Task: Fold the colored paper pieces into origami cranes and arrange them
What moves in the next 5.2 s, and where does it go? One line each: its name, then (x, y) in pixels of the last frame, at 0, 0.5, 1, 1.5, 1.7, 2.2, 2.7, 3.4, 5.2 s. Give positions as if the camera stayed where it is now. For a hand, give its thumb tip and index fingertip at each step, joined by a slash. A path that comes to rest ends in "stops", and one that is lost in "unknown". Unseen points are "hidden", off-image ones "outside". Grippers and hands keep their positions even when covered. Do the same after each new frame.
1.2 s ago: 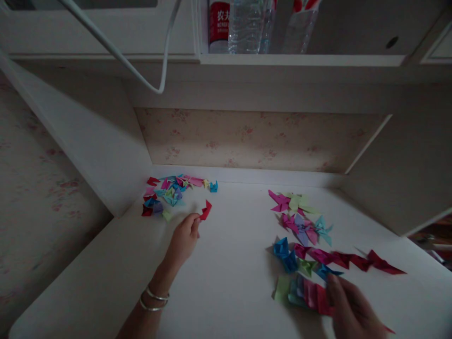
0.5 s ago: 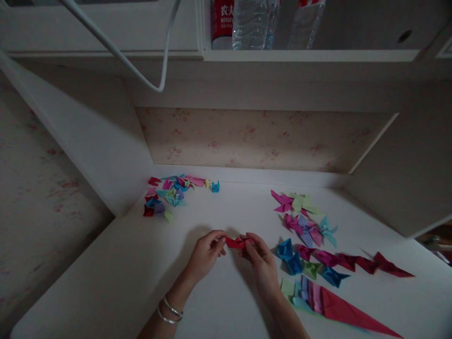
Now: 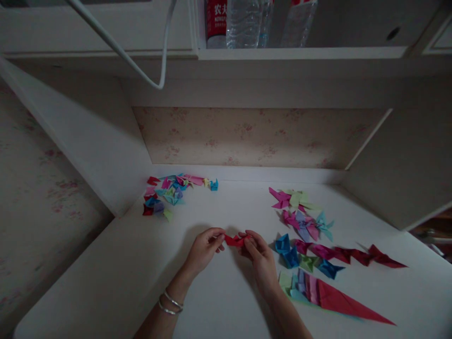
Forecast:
red paper boat: (235, 241) (235, 239) (234, 234) (237, 240) (236, 240) (236, 258) (247, 271) (372, 285) (352, 275)
left hand: (225, 235)/(226, 234) (224, 234)/(224, 233) (223, 237)/(223, 237) (225, 241)/(227, 242) (225, 240)/(226, 241) (229, 250)/(232, 252) (234, 257)/(237, 248) (236, 262)/(239, 248) (164, 217)/(165, 212)
right hand: (247, 239)/(246, 233) (247, 239)/(245, 233) (248, 238)/(246, 231) (247, 239)/(245, 230) (246, 241)/(244, 232) (251, 249)/(249, 240) (268, 264)/(265, 265) (398, 297)/(389, 288) unknown

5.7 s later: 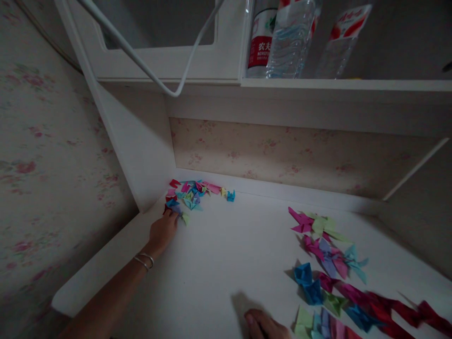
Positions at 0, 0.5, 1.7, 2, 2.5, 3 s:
lavender paper crane: (177, 210) (199, 210) (251, 250) stops
left hand: (178, 218)/(178, 216) (195, 217)/(196, 216) (241, 250)/(240, 236) (247, 255)/(247, 248) stops

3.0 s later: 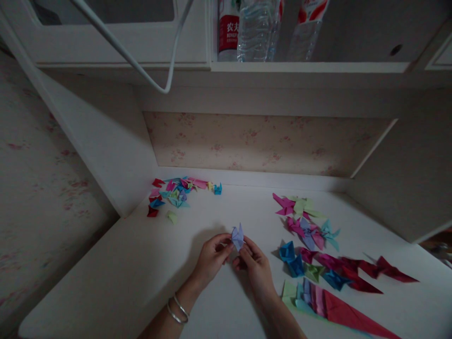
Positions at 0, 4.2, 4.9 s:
lavender paper crane: (238, 237) (341, 232) (341, 232)
left hand: (234, 244)/(235, 237) (184, 199)/(182, 196) (183, 197)/(183, 198)
right hand: (241, 246)/(239, 236) (219, 287)/(215, 295) (221, 281)/(217, 287)

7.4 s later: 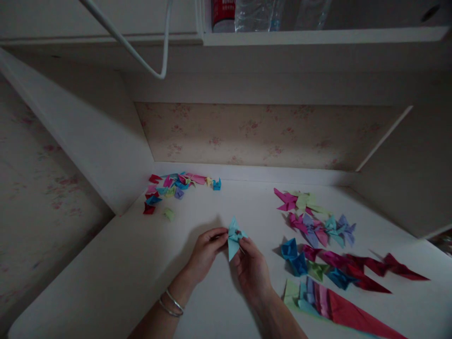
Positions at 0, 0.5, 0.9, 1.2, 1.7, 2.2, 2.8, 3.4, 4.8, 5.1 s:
left hand: (228, 236)/(230, 231) (229, 237)/(231, 235) (230, 240)/(232, 237) (230, 238)/(232, 240) (228, 237)/(229, 236) (224, 235)/(225, 233) (223, 235)/(222, 233) (225, 237)/(226, 237) (233, 240)/(235, 253) (230, 238)/(234, 250)
right hand: (240, 241)/(241, 235) (240, 239)/(239, 238) (240, 239)/(237, 238) (241, 238)/(236, 237) (241, 238)/(236, 236) (241, 238)/(239, 231) (240, 241)/(236, 244) (240, 239)/(232, 246) (246, 237)/(243, 249) (248, 236)/(242, 248)

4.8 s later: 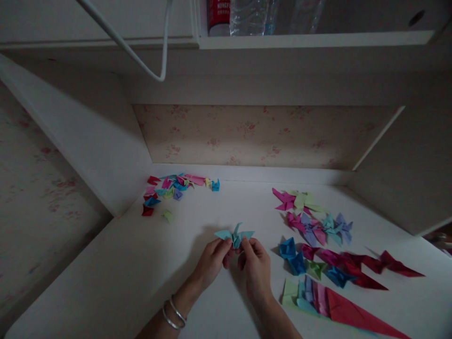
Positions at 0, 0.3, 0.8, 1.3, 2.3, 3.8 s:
light teal paper crane: (235, 237) (233, 236) (233, 236) (233, 237) (238, 237) (363, 216)
left hand: (231, 240)/(233, 253) (228, 238)/(232, 250) (227, 239)/(230, 253) (226, 239)/(228, 251) (234, 242)/(230, 238) (239, 252)/(239, 244)
right hand: (244, 237)/(241, 249) (246, 235)/(240, 248) (249, 233)/(241, 249) (246, 235)/(240, 248) (237, 251)/(233, 261) (373, 217)/(369, 216)

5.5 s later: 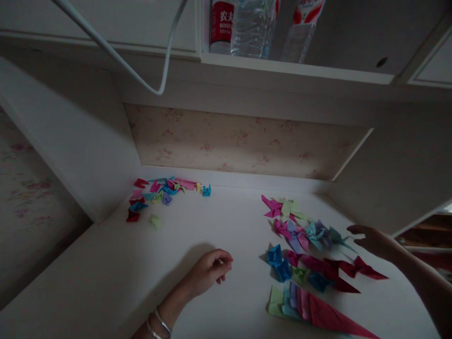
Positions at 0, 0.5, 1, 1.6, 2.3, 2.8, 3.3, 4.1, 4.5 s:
lavender paper boat: (167, 199) (167, 199) (167, 199) (180, 196) (220, 241) (223, 250) (225, 249) (219, 243) (219, 243)
left hand: (230, 266)/(232, 264) (221, 257)/(223, 257) (168, 206)/(168, 205) (176, 205)/(177, 205) (211, 248)/(215, 247) (213, 252)/(215, 255) (213, 250)/(215, 251) (208, 240)/(208, 234) (207, 241)/(207, 233)

